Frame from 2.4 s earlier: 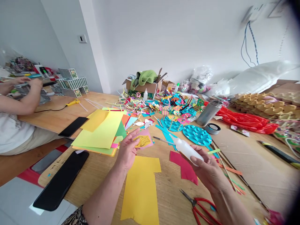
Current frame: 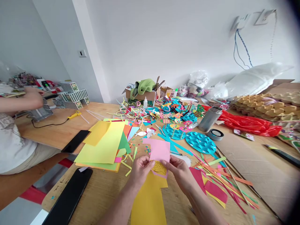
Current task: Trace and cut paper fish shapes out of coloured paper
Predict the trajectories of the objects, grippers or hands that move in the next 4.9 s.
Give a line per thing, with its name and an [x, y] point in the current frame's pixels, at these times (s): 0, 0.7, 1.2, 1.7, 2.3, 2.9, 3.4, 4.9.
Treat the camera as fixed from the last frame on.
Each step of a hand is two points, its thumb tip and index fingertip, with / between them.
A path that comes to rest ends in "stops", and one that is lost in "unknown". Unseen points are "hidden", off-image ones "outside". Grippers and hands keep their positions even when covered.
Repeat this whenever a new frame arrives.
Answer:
red-handled scissors: outside outside hidden hidden [187, 202] [183, 192] [180, 190] [177, 190]
pink paper sheet: [159, 151] [159, 160] [156, 157] [156, 158] [159, 159] [162, 164] [161, 163] [171, 165]
yellow paper fish cutout: [159, 167] [158, 168] [155, 166] [154, 166] [156, 168] [158, 172] [158, 172] [161, 180]
left hand: [157, 160]/[155, 166] [155, 161]/[153, 162] [153, 160]/[151, 160] [153, 160]/[151, 160] [154, 161]/[150, 164] [157, 164]/[154, 166] [157, 163]/[154, 165] [161, 172]/[157, 174]
right hand: [163, 162]/[158, 159] [188, 186]/[185, 186] unknown

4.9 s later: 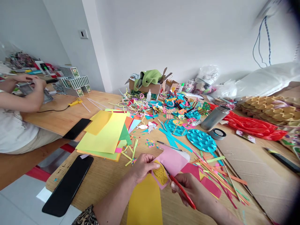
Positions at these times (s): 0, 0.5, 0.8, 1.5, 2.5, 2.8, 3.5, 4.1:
left hand: [161, 166]/[157, 168] [163, 169]/[160, 171] [163, 169]/[160, 170] [163, 166]/[158, 166] [161, 167]/[162, 155] [162, 170]/[164, 157] [162, 170]/[166, 159] [163, 172]/[167, 161]
right hand: [166, 185]/[175, 193] [167, 188]/[178, 196] [170, 188]/[177, 197] [171, 184]/[175, 195] [169, 185]/[174, 195] [168, 187]/[179, 196] [166, 189]/[182, 195] [167, 189]/[182, 196]

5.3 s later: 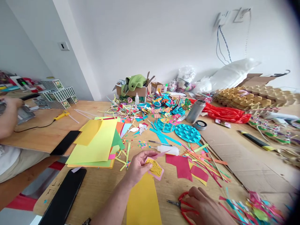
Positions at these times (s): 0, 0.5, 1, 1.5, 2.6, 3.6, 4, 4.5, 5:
pink paper sheet: [158, 154] [156, 157] [152, 151] [140, 138] [150, 144] [133, 149] [117, 166] [110, 171] [107, 180]
yellow paper fish cutout: [155, 167] [156, 169] [161, 166] [181, 135] hidden [193, 135] stops
large notched golden yellow sheet: [144, 201] [144, 201] [144, 201] [144, 201] [144, 201] [139, 196] [141, 194] [149, 202] [149, 202]
left hand: [155, 165]/[156, 153] [157, 167]/[158, 155] [149, 156]/[152, 150] [131, 151]/[135, 143] [149, 164]/[148, 149] [128, 153]/[128, 149] [110, 174]/[112, 166] [103, 181]/[105, 173] [100, 187]/[105, 179]
right hand: [185, 204]/[186, 212] [158, 168]/[161, 173] [164, 166]/[167, 171] [181, 135]/[185, 138] unknown

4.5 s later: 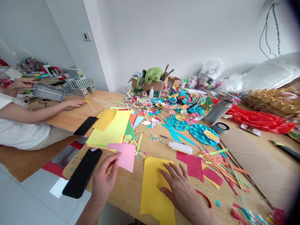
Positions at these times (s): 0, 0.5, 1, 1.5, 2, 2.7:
pink paper sheet: [124, 156] [119, 163] [116, 165] stops
left hand: [118, 163]/[120, 156] [114, 168]/[118, 162] [154, 202]/[157, 184] [159, 210]/[163, 192] [151, 183]/[153, 170] [150, 167]/[153, 161]
right hand: [166, 186]/[160, 171] [198, 199]/[196, 201] [194, 190]/[187, 181] [178, 183]/[173, 172] [172, 182]/[169, 169] [176, 172]/[170, 163]

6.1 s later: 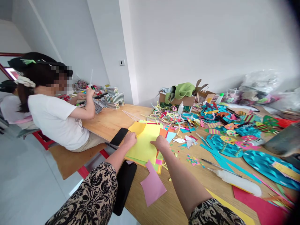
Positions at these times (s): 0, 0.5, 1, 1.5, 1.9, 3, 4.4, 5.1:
pale yellow paper sheet: [145, 142] [143, 143] [172, 138] [221, 206] outside [177, 200] [185, 206] [172, 220]
large notched golden yellow sheet: [232, 209] [232, 209] [232, 209] [232, 209] [232, 209] [232, 209] [232, 209] outside
small golden yellow paper piece: hidden [137, 129] [141, 131] [148, 140] stops
right hand: [153, 140]/[155, 140] [149, 133]/[151, 133] [180, 119]/[176, 118] [230, 174]/[220, 169] outside/[274, 193] [229, 162]/[217, 154] outside/[208, 223] [245, 212]/[228, 203]

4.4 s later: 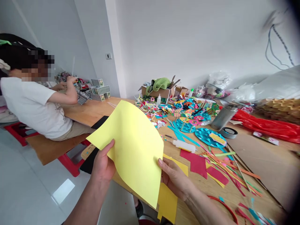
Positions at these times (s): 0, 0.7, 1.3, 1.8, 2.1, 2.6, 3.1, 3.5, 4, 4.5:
pale yellow paper sheet: [134, 149] [130, 167] [122, 163] [115, 161] [119, 158] [113, 152] [108, 146] [135, 139] [136, 141] hidden
large notched golden yellow sheet: [169, 199] [171, 185] [167, 192] [165, 190] stops
left hand: [114, 141]/[112, 133] [115, 160]/[111, 153] [103, 157]/[99, 151] [99, 155]/[95, 150] [102, 154]/[99, 148] unknown
right hand: [158, 160]/[148, 159] [182, 160]/[175, 158] [185, 171]/[174, 163] [181, 149]/[175, 149] [186, 149]/[182, 146] [173, 151]/[166, 145] [166, 146]/[162, 141] [194, 173]/[190, 171] [170, 224]/[165, 197] [174, 220]/[168, 198]

